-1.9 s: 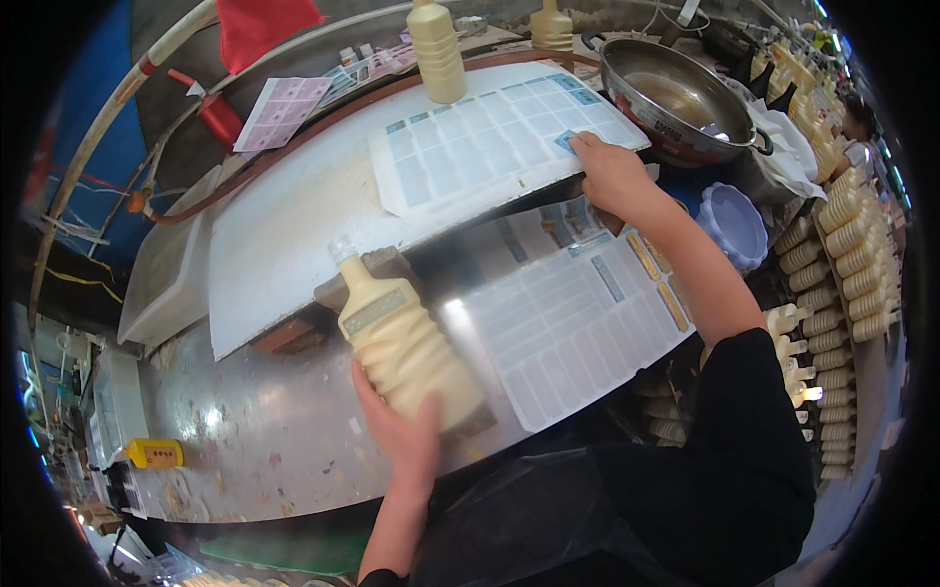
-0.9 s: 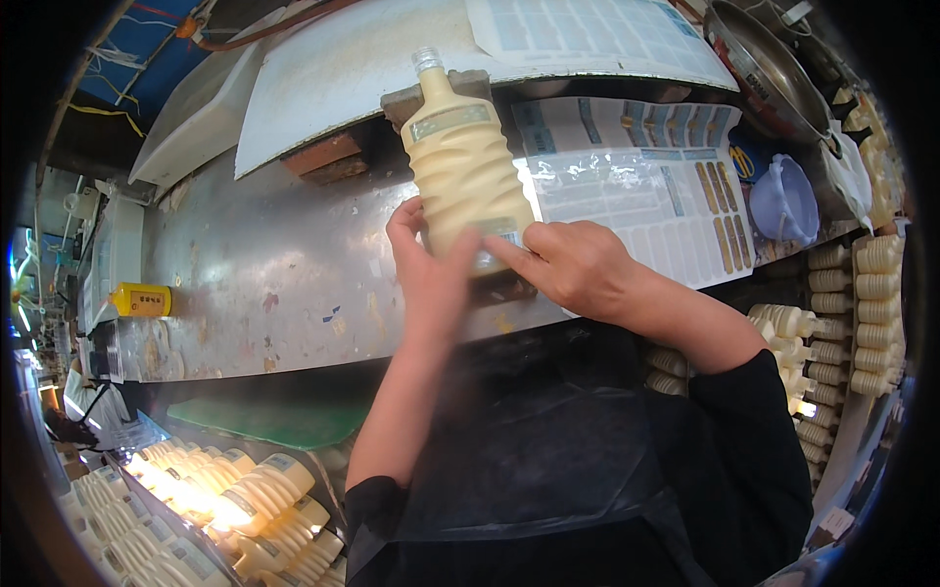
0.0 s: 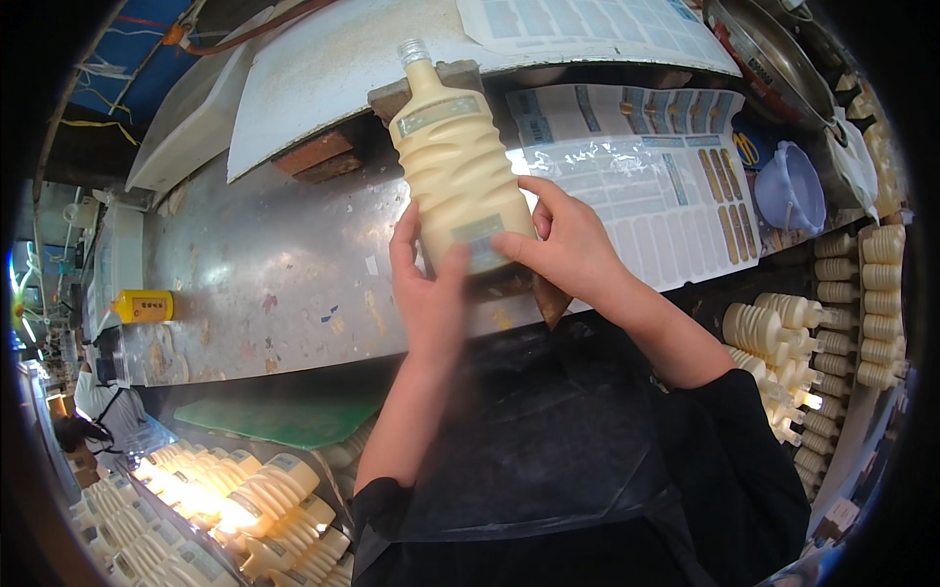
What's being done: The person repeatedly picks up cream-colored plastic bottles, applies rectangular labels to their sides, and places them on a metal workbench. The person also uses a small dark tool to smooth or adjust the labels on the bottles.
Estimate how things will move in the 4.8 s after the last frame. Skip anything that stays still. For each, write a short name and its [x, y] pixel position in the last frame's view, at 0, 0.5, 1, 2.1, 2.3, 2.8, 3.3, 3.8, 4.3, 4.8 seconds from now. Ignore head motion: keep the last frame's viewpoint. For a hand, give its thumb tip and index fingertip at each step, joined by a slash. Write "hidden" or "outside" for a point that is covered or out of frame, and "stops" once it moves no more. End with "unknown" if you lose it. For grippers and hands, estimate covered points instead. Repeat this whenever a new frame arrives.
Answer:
small dark brown scraper: [552, 298] [563, 293] [560, 299] [555, 298] [555, 299] [489, 216] [481, 237] [501, 221] [518, 207] [493, 297]
left hand: [462, 243]/[414, 204] [451, 241]/[417, 203] [460, 248]/[419, 204] [475, 252]/[417, 206] [476, 252]/[417, 206] [485, 254]/[415, 205] [442, 234]/[417, 203] [408, 239]/[421, 206] [477, 225]/[411, 201] [452, 225]/[416, 200]
right hand: [498, 242]/[518, 183] [507, 230]/[517, 186] [504, 243]/[519, 189] [501, 246]/[520, 194] [501, 245]/[520, 194] [508, 206]/[493, 178] [514, 280]/[488, 267] [472, 318]/[464, 306] [530, 208]/[531, 176] [528, 300]/[512, 293]

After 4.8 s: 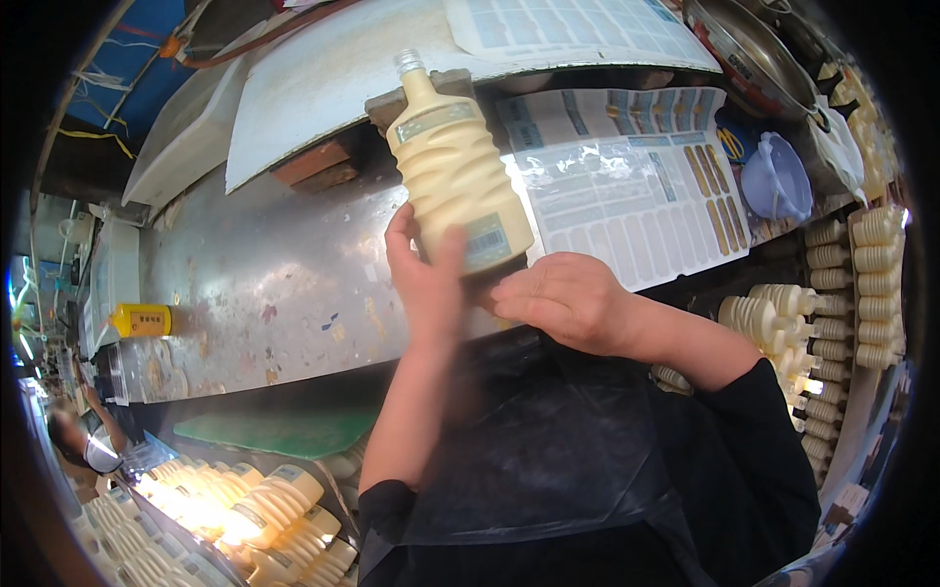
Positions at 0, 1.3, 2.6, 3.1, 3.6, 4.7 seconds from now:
cream ribbed plastic bottle: [454, 173] [451, 169] [447, 174] [453, 171] [448, 173] [450, 147]
small dark brown scraper: [492, 295] [500, 232] [518, 215] [498, 230] [446, 132] hidden
left hand: [448, 229]/[412, 207] [475, 246]/[407, 211] [456, 235]/[408, 207] [448, 226]/[412, 204] [469, 234]/[411, 205] [455, 253]/[426, 220]
right hand: [526, 297]/[511, 290] [506, 232]/[513, 200] [521, 216]/[530, 182] [503, 223]/[510, 194] [454, 122]/[457, 97] [404, 178]/[398, 168]

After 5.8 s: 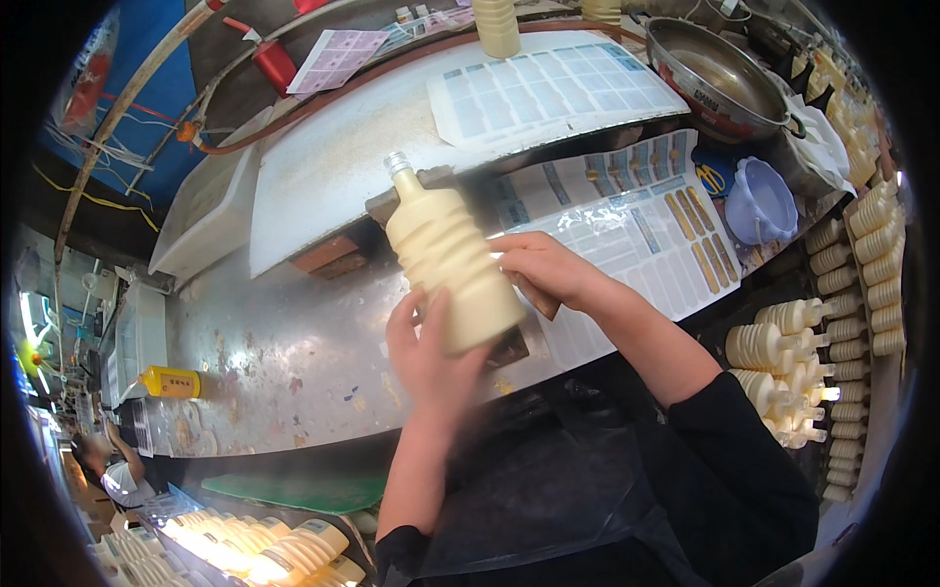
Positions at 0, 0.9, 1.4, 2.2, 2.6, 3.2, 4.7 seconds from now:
small dark brown scraper: [539, 296] [656, 308] [675, 322] [700, 334] hidden hidden [556, 339]
gold strip label: [705, 267] [705, 267] [705, 267] [705, 267] [705, 267] [699, 273] [458, 293]
left hand: [484, 332]/[446, 290] [492, 336]/[437, 295] [486, 337]/[432, 295] [484, 339]/[434, 297] [472, 336]/[423, 304] [456, 336]/[408, 305] [433, 293]/[430, 293]
right hand: [501, 261]/[468, 258] [651, 261]/[655, 247] [682, 276]/[684, 265] [712, 292]/[708, 281] [713, 313]/[710, 286] [697, 325]/[690, 303] [498, 285]/[492, 287]

